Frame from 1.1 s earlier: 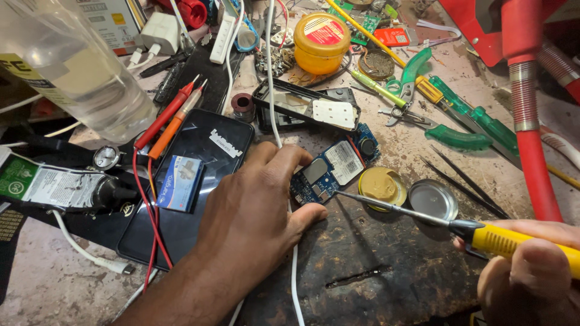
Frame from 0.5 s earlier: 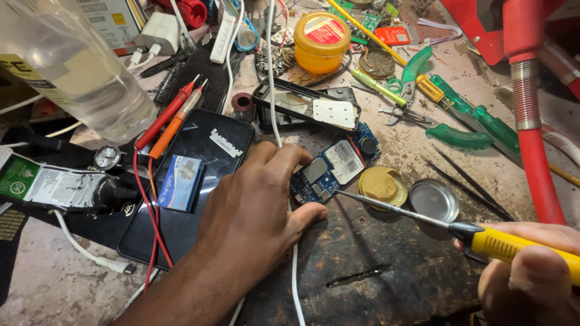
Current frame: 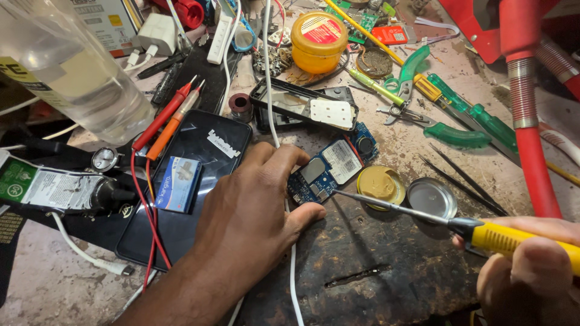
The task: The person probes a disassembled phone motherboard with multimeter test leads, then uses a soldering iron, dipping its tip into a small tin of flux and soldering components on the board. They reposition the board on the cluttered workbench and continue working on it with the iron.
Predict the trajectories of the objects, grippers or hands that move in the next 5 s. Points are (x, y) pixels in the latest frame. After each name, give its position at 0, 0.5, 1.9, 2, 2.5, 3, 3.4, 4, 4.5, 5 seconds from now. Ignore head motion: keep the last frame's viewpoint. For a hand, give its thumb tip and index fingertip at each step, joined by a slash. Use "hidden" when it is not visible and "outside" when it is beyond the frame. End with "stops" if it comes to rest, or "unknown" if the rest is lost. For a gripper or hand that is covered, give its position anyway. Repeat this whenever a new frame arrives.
right hand: (506, 232)/(489, 219) (505, 231)/(486, 218) (508, 236)/(483, 225) (511, 237)/(483, 225) (526, 238)/(492, 235) (528, 234)/(493, 228) (528, 233)/(494, 226) (532, 232)/(494, 226) (536, 231)/(498, 224) (537, 234)/(498, 225)

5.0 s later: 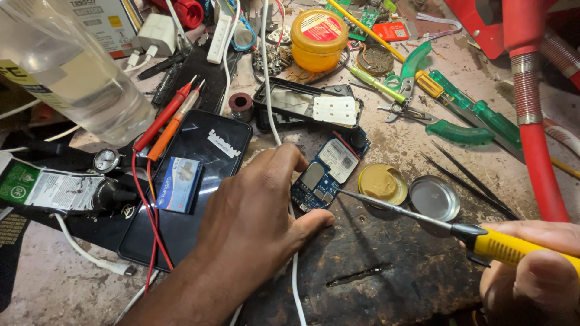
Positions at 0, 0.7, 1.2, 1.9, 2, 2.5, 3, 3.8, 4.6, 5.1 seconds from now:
blue phone motherboard: (330, 168) (330, 169) (330, 169) (330, 169) (330, 169) (327, 170) (327, 176) (333, 176) (341, 166) (316, 127)
yellow soldering iron: (491, 245) (490, 245) (493, 242) (494, 238) (492, 235) (500, 305) (553, 254) outside outside outside
left hand: (328, 220)/(298, 173) (328, 220)/(296, 173) (328, 221)/(297, 174) (328, 221)/(298, 172) (328, 221)/(297, 174) (322, 217)/(293, 174) (329, 200)/(301, 173) (328, 170)/(314, 178) (323, 176)/(316, 179) (316, 163)/(308, 155)
right hand: (541, 232)/(502, 223) (546, 232)/(504, 223) (544, 231)/(502, 223) (541, 234)/(495, 233) (537, 228)/(494, 234) (560, 256)/(508, 244) (570, 270)/(523, 259) outside outside outside

